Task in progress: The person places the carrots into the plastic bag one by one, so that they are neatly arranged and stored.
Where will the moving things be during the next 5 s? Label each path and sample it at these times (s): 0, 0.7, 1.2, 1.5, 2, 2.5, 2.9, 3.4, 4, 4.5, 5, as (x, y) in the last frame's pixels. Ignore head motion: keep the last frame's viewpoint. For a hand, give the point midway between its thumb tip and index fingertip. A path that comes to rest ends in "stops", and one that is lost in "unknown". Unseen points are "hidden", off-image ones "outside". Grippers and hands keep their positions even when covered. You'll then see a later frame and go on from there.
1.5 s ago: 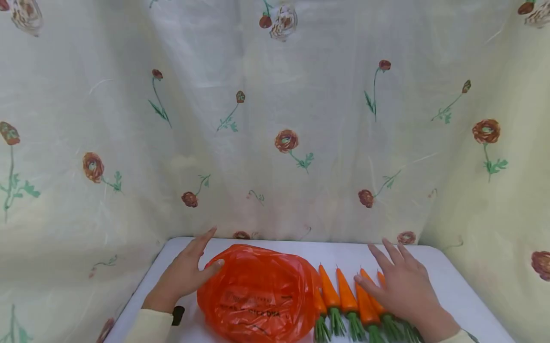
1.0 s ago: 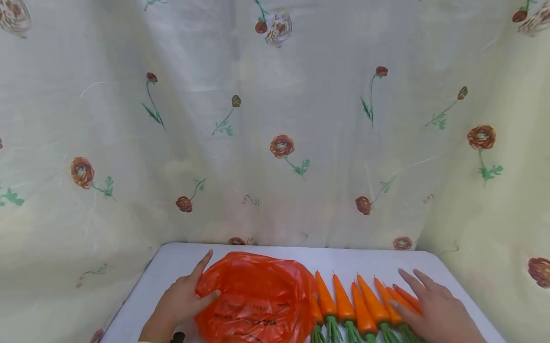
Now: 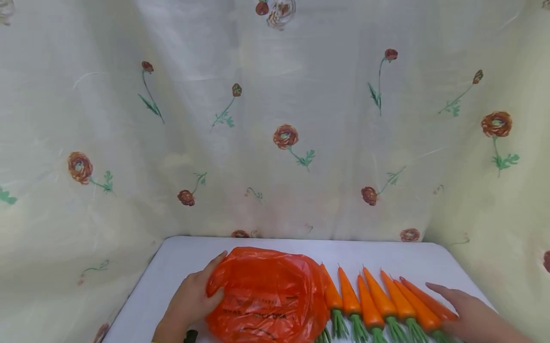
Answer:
slender toy carrot: (432, 303) (429, 303) (429, 303) (431, 303) (439, 306) (439, 293) (427, 289) (403, 285) (353, 289) (315, 290) (284, 296)
right hand: (423, 300) (419, 308) (417, 306) (419, 306) (431, 307) (432, 296) (422, 286) (402, 278) (361, 281) (325, 284) (293, 287)

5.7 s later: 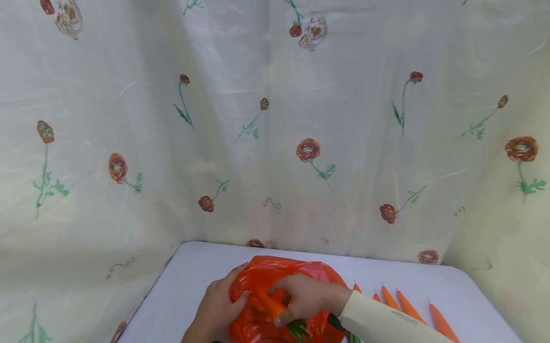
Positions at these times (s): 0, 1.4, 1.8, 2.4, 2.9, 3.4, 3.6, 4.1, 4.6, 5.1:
slender toy carrot: (271, 304) (258, 295) (254, 299) stops
right hand: (279, 298) (267, 288) (266, 290) (268, 287) (292, 281) (357, 296) (376, 305) (405, 308) (432, 304) (444, 312)

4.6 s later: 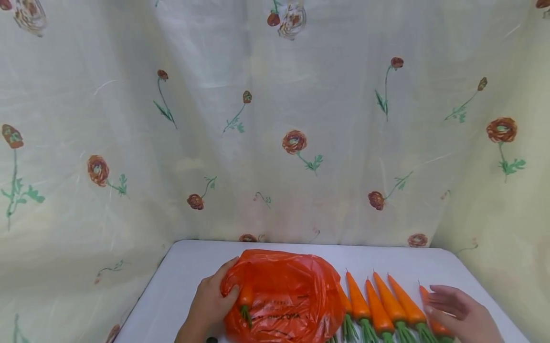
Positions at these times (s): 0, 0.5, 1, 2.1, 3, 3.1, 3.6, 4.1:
toy carrot with green top: (435, 313) (435, 313) (435, 313) (434, 312) (440, 307) (439, 304) (432, 290) (415, 279)
right hand: (421, 287) (433, 294) (430, 304) (429, 304) (434, 302) (433, 300) (430, 285) (419, 274)

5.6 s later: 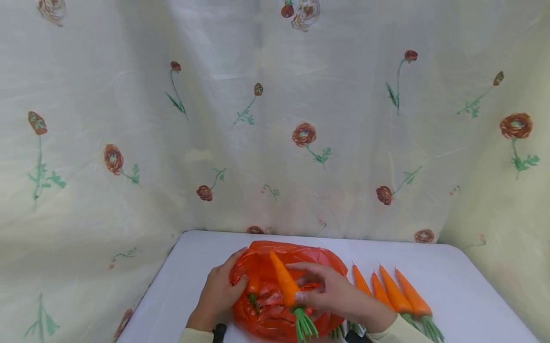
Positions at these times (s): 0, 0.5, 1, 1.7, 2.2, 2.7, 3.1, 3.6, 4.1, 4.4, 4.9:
toy carrot with green top: (286, 283) (273, 279) (268, 274) (267, 275) (266, 281) stops
right hand: (297, 271) (280, 271) (273, 266) (276, 268) (276, 273) (276, 269) (279, 266) (289, 269) (336, 276) (366, 282) (408, 275)

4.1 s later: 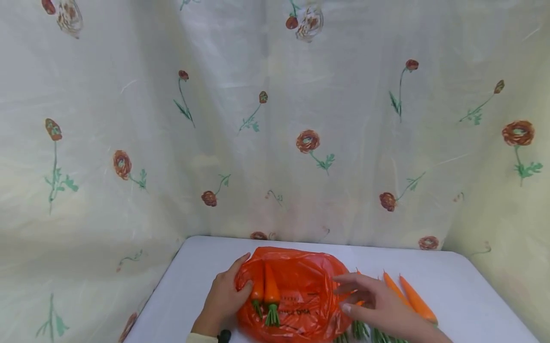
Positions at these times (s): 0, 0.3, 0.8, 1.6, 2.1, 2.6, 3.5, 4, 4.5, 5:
toy carrot with green top: (418, 302) (418, 302) (418, 302) (418, 302) (418, 302) (418, 302) (423, 300) (423, 300) (424, 303) (431, 301)
right hand: (340, 281) (371, 288) (413, 281) (423, 285) (421, 288) (418, 293) (415, 297) (413, 298) (414, 300) (420, 295)

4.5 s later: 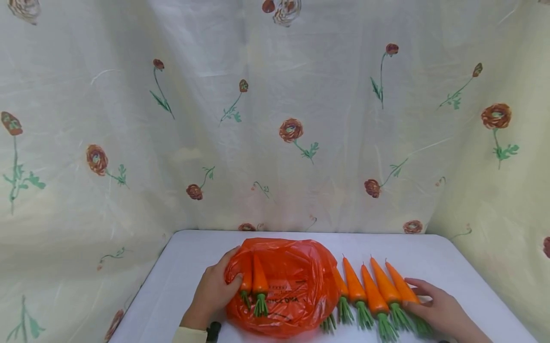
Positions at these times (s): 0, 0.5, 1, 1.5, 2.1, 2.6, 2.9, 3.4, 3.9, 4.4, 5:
toy carrot with green top: (402, 286) (410, 283) (413, 281) (406, 275) (363, 273) (300, 290) (279, 286) (272, 278) (269, 276) stops
right hand: (398, 283) (404, 279) (408, 275) (405, 268) (367, 266) (309, 280) (288, 278) (279, 270) stops

